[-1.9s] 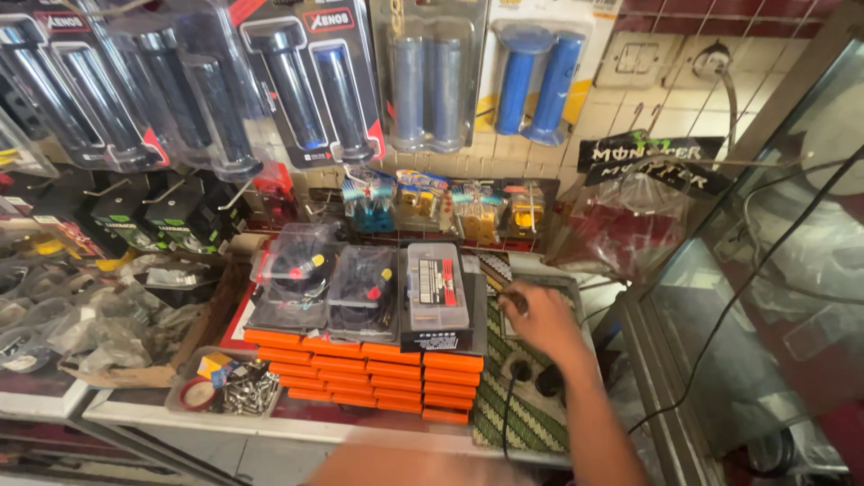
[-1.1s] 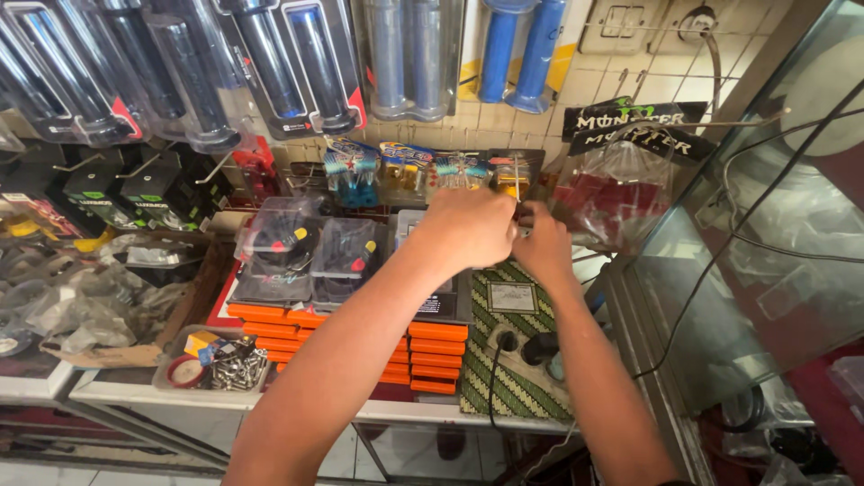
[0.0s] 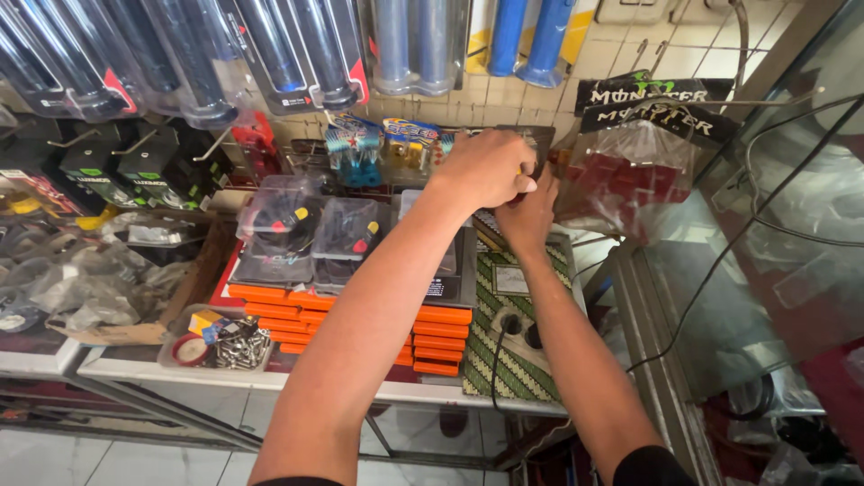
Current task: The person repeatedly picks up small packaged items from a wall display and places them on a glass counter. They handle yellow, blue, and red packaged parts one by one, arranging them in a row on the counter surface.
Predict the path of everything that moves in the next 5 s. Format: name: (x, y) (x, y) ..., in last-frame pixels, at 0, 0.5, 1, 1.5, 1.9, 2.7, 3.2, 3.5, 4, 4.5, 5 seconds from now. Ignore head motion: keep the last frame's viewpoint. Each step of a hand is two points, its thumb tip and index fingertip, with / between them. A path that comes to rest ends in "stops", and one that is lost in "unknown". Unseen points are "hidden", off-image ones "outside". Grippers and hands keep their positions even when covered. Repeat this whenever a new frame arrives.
yellow part in gray blister pack: (535, 155) (531, 179) (531, 204) (530, 235) (561, 270) outside outside outside hidden hidden hidden
left hand: (529, 190)/(522, 177) (527, 193)/(527, 143) (532, 194)/(529, 158) (536, 195)/(537, 182) (567, 236)/(558, 170) outside outside outside unknown
right hand: (496, 189)/(541, 158) (505, 196)/(527, 184) (526, 219)/(536, 197) (537, 253)/(542, 226) (571, 283)/(576, 252) outside/(198, 470) outside outside unknown

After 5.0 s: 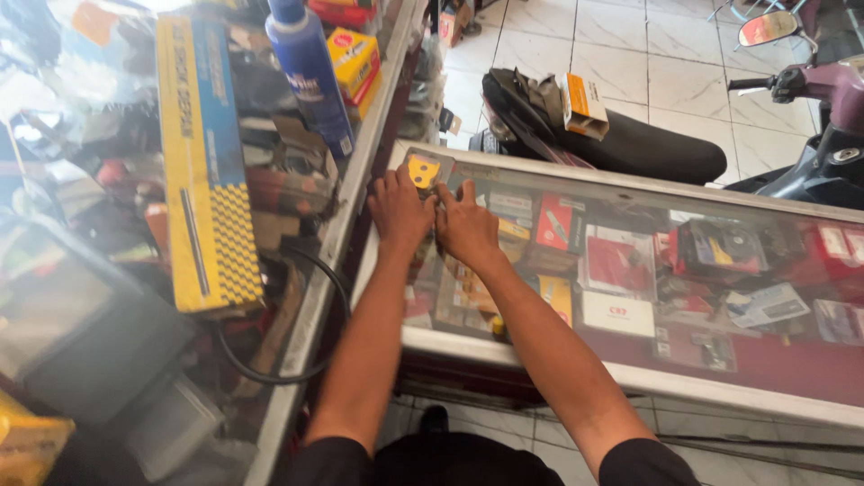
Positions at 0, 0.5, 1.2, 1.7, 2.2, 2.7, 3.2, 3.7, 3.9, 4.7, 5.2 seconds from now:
yellow part in gray blister pack: (423, 173) (427, 161) (438, 163) stops
left hand: (434, 198)/(404, 165) (443, 184)/(409, 150) (532, 254)/(523, 237) outside unknown
right hand: (438, 208)/(438, 184) (445, 192)/(444, 169) (576, 364)/(577, 349) outside outside outside unknown

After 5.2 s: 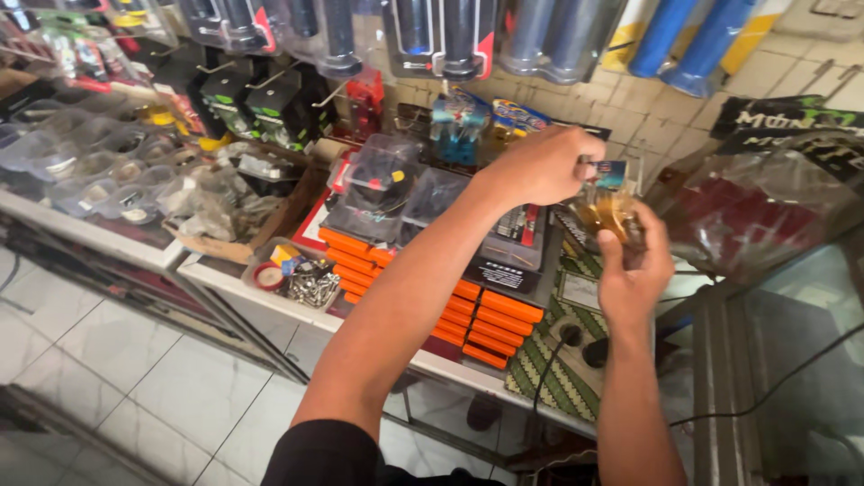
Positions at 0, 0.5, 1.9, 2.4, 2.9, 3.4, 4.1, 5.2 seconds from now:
gold parts pack with teal header: (606, 205) (644, 226) outside outside outside outside hidden outside
left hand: (595, 174)/(590, 168) (619, 189)/(596, 159) outside outside outside outside unknown
right hand: (605, 229)/(631, 203) (643, 252)/(666, 228) outside outside outside outside unknown

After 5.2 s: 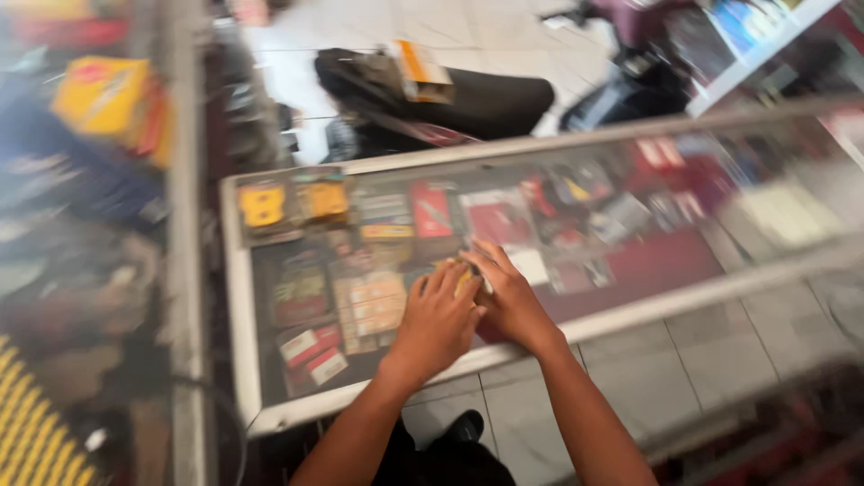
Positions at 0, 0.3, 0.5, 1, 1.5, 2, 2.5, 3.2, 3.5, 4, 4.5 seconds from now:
left hand: (481, 309)/(476, 281) (581, 385)/(591, 367) (602, 428)/(608, 420) outside outside unknown
right hand: (471, 298)/(464, 250) (601, 368)/(608, 348) (631, 435)/(635, 421) outside outside unknown

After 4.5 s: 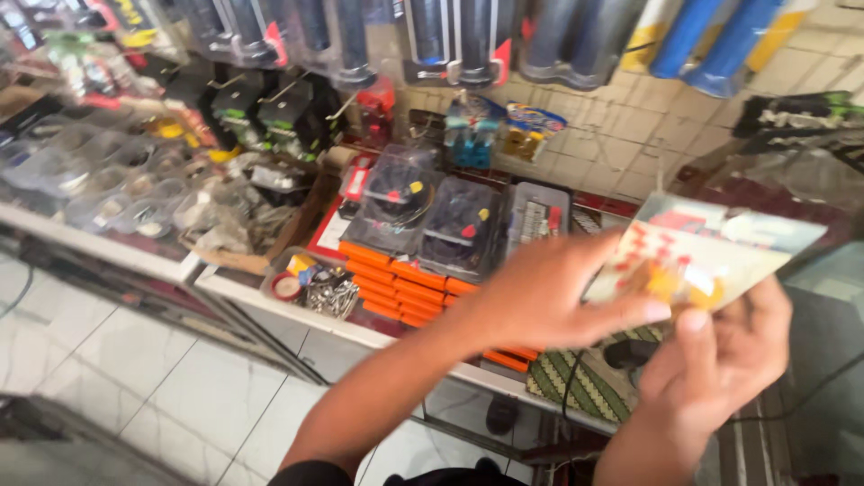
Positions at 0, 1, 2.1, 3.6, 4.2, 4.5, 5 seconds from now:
gold part on red-checkered card: (695, 261) outside outside outside outside outside hidden
left hand: (642, 308)/(624, 253) outside outside outside unknown
right hand: (687, 309)/(736, 258) outside/(208, 459) outside unknown

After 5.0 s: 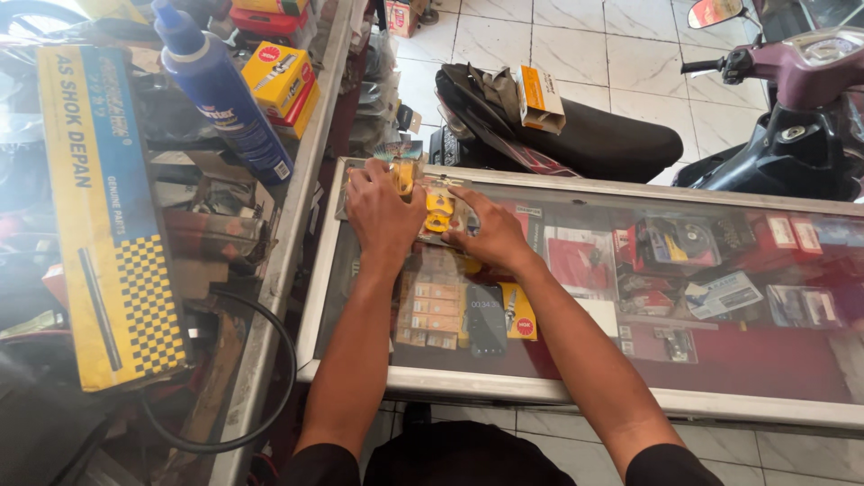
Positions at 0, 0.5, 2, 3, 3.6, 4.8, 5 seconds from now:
gold parts pack with teal header: (402, 174) (421, 173) (489, 202) (575, 201) hidden hidden hidden
gold part on red-checkered card: (440, 211) (449, 214) (436, 205) (516, 210) hidden hidden hidden
left hand: (417, 184)/(383, 168) (437, 182)/(405, 162) (461, 223)/(460, 199) (681, 395)/(695, 372) outside unknown
right hand: (443, 240)/(451, 187) (439, 221)/(447, 175) (491, 230)/(494, 189) (713, 398)/(714, 386) outside unknown

